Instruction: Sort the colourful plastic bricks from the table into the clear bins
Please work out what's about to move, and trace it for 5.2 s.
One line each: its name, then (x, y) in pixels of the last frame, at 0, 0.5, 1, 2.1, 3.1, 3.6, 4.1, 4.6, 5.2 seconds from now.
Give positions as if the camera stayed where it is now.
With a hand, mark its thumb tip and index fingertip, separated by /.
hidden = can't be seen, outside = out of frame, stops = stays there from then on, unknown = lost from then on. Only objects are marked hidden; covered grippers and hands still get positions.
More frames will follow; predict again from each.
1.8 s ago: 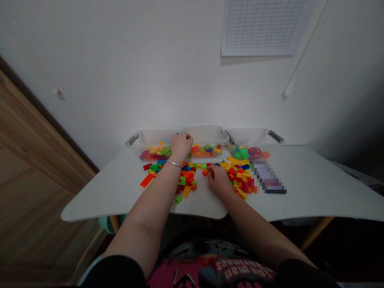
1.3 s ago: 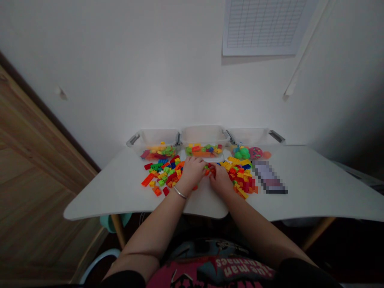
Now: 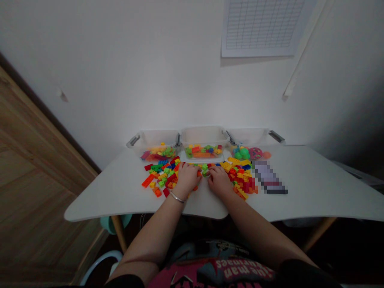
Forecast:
small orange brick: (199, 174) (194, 138) (191, 138) hidden hidden hidden hidden hidden hidden
pile of colourful plastic bricks: (166, 175) (166, 175) (166, 175) (168, 177) (173, 176) (182, 176) (184, 175) stops
left hand: (200, 175)/(200, 171) (192, 143)/(191, 134) (190, 139)/(190, 134) (192, 179)/(191, 169) (164, 176)/(159, 168) (174, 174)/(166, 167) (182, 175)/(174, 167) (179, 172)/(181, 162) (187, 172)/(191, 167)
right hand: (211, 177)/(206, 175) (211, 177)/(207, 175) (212, 177)/(207, 174) (211, 176)/(207, 171) (171, 204)/(174, 181) (186, 191)/(185, 175) (194, 186)/(192, 173) (194, 183)/(194, 170) (192, 184)/(192, 173)

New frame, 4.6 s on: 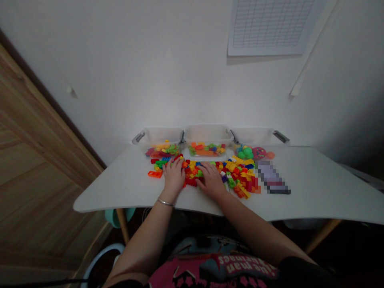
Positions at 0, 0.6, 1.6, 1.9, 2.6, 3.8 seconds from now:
long yellow brick: hidden hidden (192, 163) (184, 139) hidden hidden
left hand: (183, 169)/(184, 159) (190, 169)/(194, 164) (190, 164)/(190, 160) (184, 142)/(180, 139) (194, 135)/(194, 133) (186, 168)/(186, 163)

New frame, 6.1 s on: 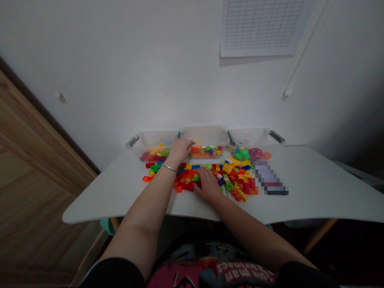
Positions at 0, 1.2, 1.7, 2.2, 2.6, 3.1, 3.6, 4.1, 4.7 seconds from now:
long yellow brick: hidden (188, 166) (188, 166) (194, 164) (194, 171) (200, 169) hidden hidden hidden
left hand: (193, 147)/(194, 144) (183, 167)/(185, 166) (184, 169)/(187, 164) (192, 167)/(190, 161) (185, 166)/(192, 161) (182, 169)/(188, 162) (178, 169)/(184, 162) (172, 168)/(184, 161) (188, 176)/(185, 168)
right hand: (195, 183)/(195, 171) (195, 183)/(195, 170) (196, 181)/(197, 168) (198, 171)/(198, 161) (198, 175)/(190, 170) (203, 172)/(198, 166) (198, 173)/(197, 169) (188, 178)/(188, 176) (196, 176)/(195, 175)

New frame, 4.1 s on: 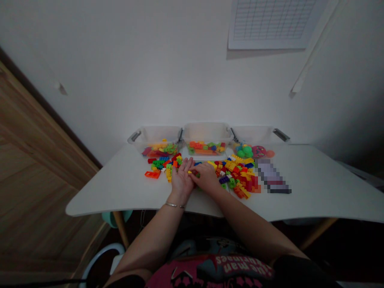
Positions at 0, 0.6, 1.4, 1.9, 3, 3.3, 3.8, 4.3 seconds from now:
long yellow brick: hidden hidden (211, 165) (211, 165) (211, 166) (215, 157) (221, 130) (216, 132)
left hand: (174, 164)/(187, 158) (191, 172)/(187, 165) (193, 174)/(193, 170) (192, 173)/(192, 170) (191, 173)/(192, 170) (189, 173)/(189, 169) stops
right hand: (190, 174)/(190, 172) (198, 173)/(197, 171) (250, 137)/(250, 137) (243, 137)/(244, 134) (214, 170)/(214, 165) (217, 161)/(218, 156) (221, 136)/(223, 130) (217, 134)/(219, 131)

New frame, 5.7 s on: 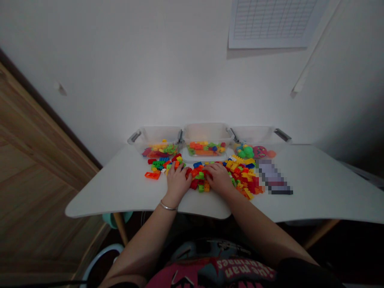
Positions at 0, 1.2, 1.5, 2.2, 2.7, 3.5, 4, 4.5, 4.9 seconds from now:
flat orange brick: hidden (227, 132) (214, 128) hidden hidden hidden hidden hidden hidden
left hand: (189, 173)/(189, 169) (189, 173)/(189, 169) (189, 174)/(189, 169) (189, 174)/(189, 169) (190, 174)/(189, 169) (190, 174)/(190, 170) (189, 173)/(190, 168) (198, 175)/(201, 174) (198, 175)/(200, 174)
right hand: (208, 174)/(201, 171) (227, 137)/(228, 132) (214, 133)/(215, 130) (212, 134)/(212, 132) (222, 164)/(219, 162) (226, 184)/(218, 181) (222, 178)/(218, 175) (205, 176)/(204, 173) (203, 178)/(200, 175)

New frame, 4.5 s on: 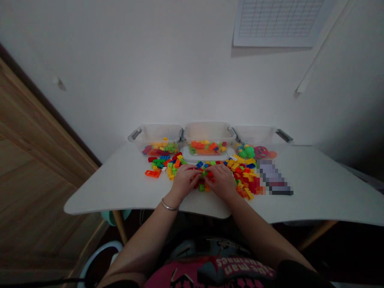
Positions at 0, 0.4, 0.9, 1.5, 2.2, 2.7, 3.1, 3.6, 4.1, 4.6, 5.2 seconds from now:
small lime green brick: (204, 174) (201, 172) (176, 152) (169, 135) hidden hidden hidden hidden hidden hidden hidden
long orange brick: hidden hidden hidden hidden hidden (177, 163) (177, 161) (201, 169) (204, 174) (209, 170) (217, 130)
left hand: (199, 174)/(201, 173) (199, 174)/(200, 174) (176, 153)/(173, 153) (169, 134)/(166, 135) (170, 139)/(163, 131) (179, 165)/(175, 162) (178, 163)/(176, 158) (196, 173)/(198, 162) (198, 173)/(201, 164) (195, 172)/(196, 164) (194, 175)/(195, 166)
right hand: (206, 176)/(205, 172) (204, 177)/(201, 174) (209, 176)/(206, 171) (210, 175)/(208, 171) (211, 175)/(208, 170) (211, 175)/(208, 170) (211, 175)/(208, 170) (211, 175)/(207, 168) (210, 176)/(207, 172) (211, 173)/(211, 169) (217, 131)/(221, 132)

